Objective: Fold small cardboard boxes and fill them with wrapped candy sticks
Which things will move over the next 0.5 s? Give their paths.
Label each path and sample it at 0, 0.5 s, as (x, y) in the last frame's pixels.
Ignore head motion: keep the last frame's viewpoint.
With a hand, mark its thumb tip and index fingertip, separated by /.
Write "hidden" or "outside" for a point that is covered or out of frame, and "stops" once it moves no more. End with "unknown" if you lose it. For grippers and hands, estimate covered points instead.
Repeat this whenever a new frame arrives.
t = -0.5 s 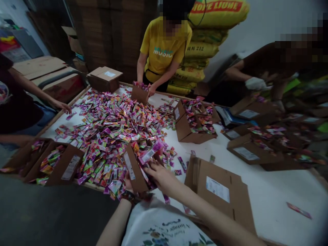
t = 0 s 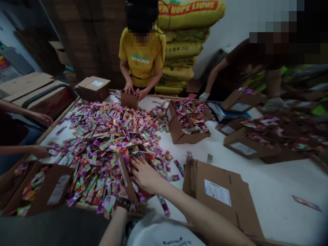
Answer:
small brown cardboard box with white label: (131, 179) (214, 158)
bunch of colorful wrapped candy sticks: (140, 171) (222, 156)
right hand: (130, 178)/(129, 170) (243, 158)/(236, 148)

